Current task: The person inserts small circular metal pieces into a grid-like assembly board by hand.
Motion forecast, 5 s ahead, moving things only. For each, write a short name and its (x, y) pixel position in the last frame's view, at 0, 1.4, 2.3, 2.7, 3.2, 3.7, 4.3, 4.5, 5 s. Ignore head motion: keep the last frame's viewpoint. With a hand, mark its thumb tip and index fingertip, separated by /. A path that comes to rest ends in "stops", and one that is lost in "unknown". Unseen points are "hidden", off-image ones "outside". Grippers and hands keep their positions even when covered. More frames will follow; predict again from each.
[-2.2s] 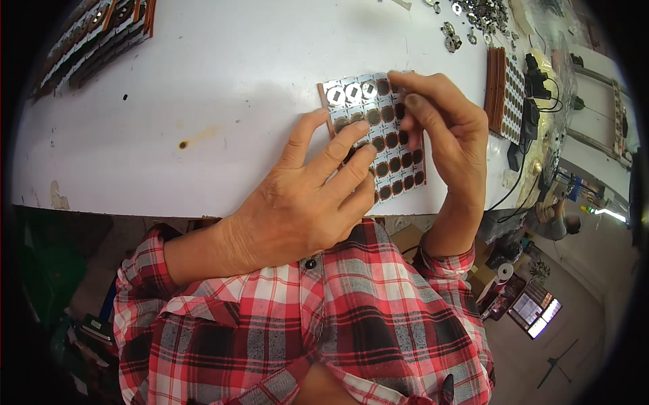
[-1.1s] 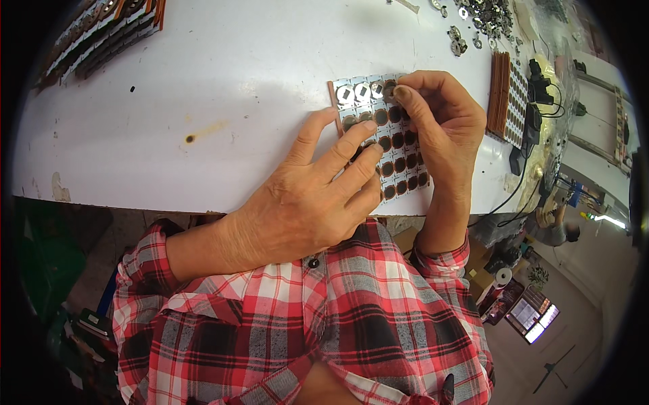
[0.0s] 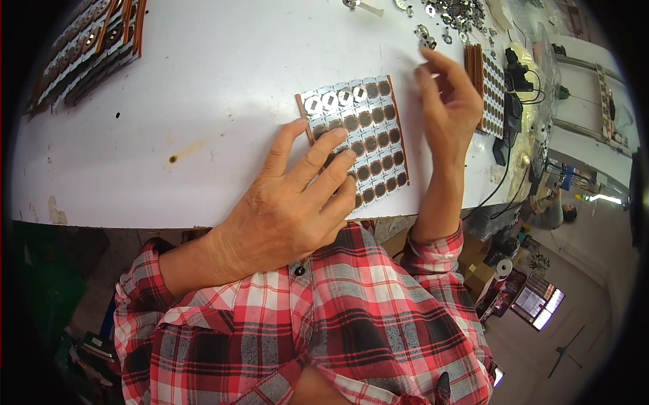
grid assembly board: (355, 144) (355, 142) (359, 148) (357, 147) (354, 149) (344, 130) (334, 118) (320, 114) (333, 125)
small round metal piece: hidden (390, 121) (380, 88) (375, 93) (370, 93) (353, 76) stops
small round metal piece: hidden hidden hidden hidden hidden (420, 59) (384, 71) (375, 68) (366, 49)
left hand: (331, 217)/(343, 186) (330, 215)/(341, 184) (341, 223)/(354, 150) (337, 222)/(352, 150) (337, 222)/(350, 148) (329, 208)/(338, 136) (329, 197)/(328, 123) (320, 193)/(315, 116) (332, 207)/(326, 130)
right hand: (420, 70)/(423, 48) (393, 118)/(399, 113) (382, 91)/(382, 80) (378, 93)/(380, 83) (377, 96)/(374, 87) (429, 63)/(432, 57) (401, 52)/(398, 47) (378, 72)/(386, 63) (372, 50)/(364, 41)

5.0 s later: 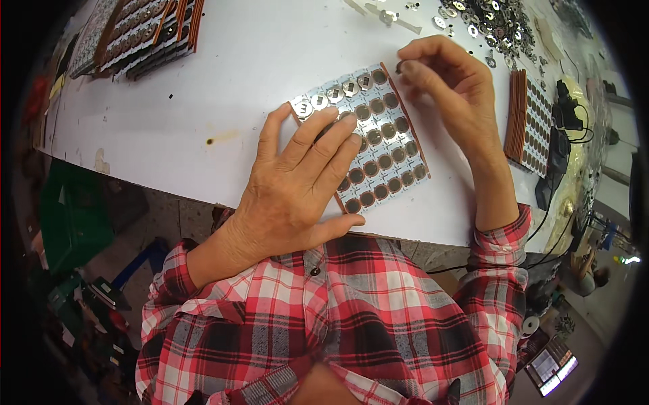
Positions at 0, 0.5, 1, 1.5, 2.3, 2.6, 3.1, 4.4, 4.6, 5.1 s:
grid assembly board: (362, 139) (366, 140) (369, 142) (376, 153) (375, 151) (375, 151) (371, 144) (360, 123) stops
small round metal piece: (401, 67) (427, 65) (390, 81) (400, 95) (401, 93) (401, 92) (375, 57) stops
right hand: (405, 68)/(399, 59) (424, 72)/(413, 59) (388, 73)/(374, 32) (405, 93)/(384, 45) (405, 94)/(418, 55) (405, 94)/(412, 59) (411, 73)/(406, 53) (345, 99)/(337, 85) (344, 103)/(336, 89) (348, 106)/(338, 95)

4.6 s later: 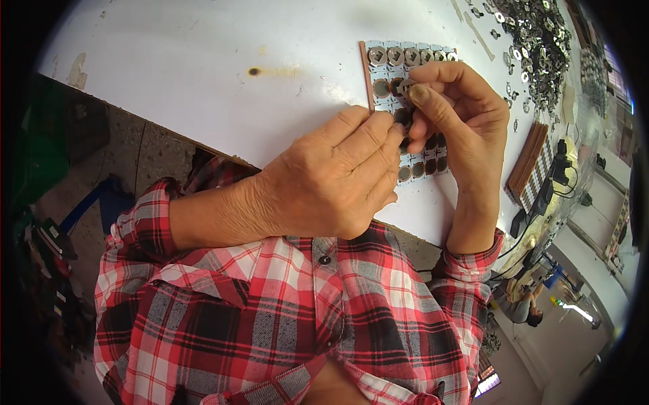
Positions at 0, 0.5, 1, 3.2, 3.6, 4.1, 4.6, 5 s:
small round metal piece: (405, 88) (409, 89) (387, 93) (389, 88) stops
small round metal piece: hidden hidden hidden (468, 70) (468, 69) (416, 91) (407, 90) (407, 90)
right hand: (417, 90)/(411, 72) (412, 93)/(408, 78) (395, 94)/(396, 76) (474, 85)/(471, 65) (463, 76)/(464, 63) (424, 93)/(413, 86) (410, 89)/(406, 79) (413, 99)/(408, 84)

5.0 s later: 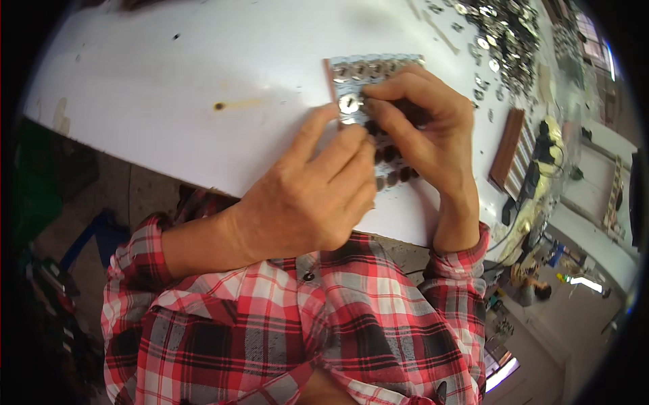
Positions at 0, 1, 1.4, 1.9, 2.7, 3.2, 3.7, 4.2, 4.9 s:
small round metal piece: hidden (474, 85) (444, 88) (394, 97) (388, 101) (385, 100) stops
left hand: (351, 209)/(361, 172) (349, 202)/(354, 166) (350, 203)/(359, 163) (353, 196)/(355, 170) (349, 202)/(358, 168) (349, 202)/(359, 169) (354, 203)/(368, 163) (351, 201)/(365, 159) (349, 202)/(366, 158)
right hand: (377, 107)/(370, 94) (473, 93)/(471, 96) (444, 83)/(443, 84) (403, 96)/(401, 89) (397, 95)/(391, 84) (397, 97)/(387, 89) (391, 96)/(389, 87) (383, 103)/(377, 89) (469, 84)/(463, 78)

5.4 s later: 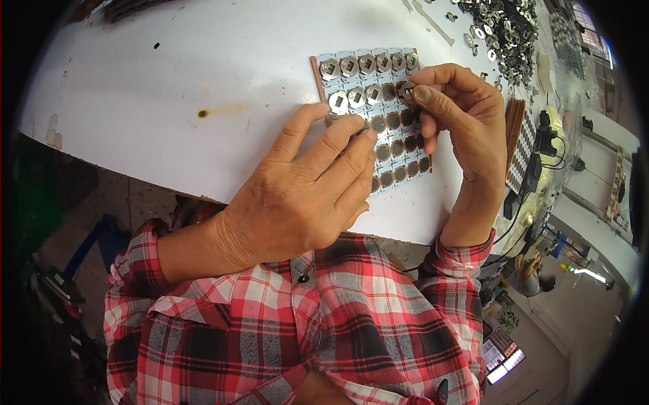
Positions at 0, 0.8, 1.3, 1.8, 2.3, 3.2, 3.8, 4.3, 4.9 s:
small round metal piece: (407, 91) (396, 93) (390, 92) stops
right hand: (417, 89)/(410, 77) (406, 87)/(400, 76) (397, 90)/(394, 81) (467, 67)/(465, 58) (492, 58)/(482, 57) (415, 90)/(409, 86) (407, 91)/(413, 70) (474, 70)/(473, 60) (467, 68)/(463, 52)

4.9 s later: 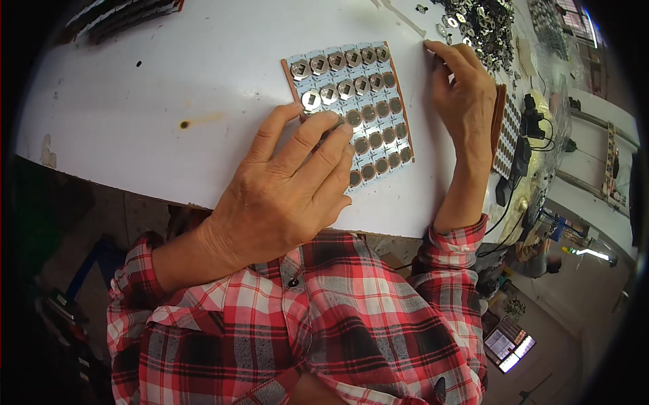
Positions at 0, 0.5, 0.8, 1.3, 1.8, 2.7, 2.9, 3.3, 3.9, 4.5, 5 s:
small round metal piece: hidden (436, 68) (403, 77) (398, 78) (393, 81) (392, 91) (403, 78) (395, 80) (395, 83) (389, 80) (388, 83)
right hand: (441, 59)/(436, 43) (438, 72)/(437, 55) (415, 69)/(415, 57) (400, 76)/(402, 71) (394, 78)/(396, 70) (398, 90)/(400, 84) (405, 80)/(405, 74) (397, 78)/(394, 67) (398, 80)/(396, 71) (393, 80)/(395, 73) (393, 81)/(389, 77)

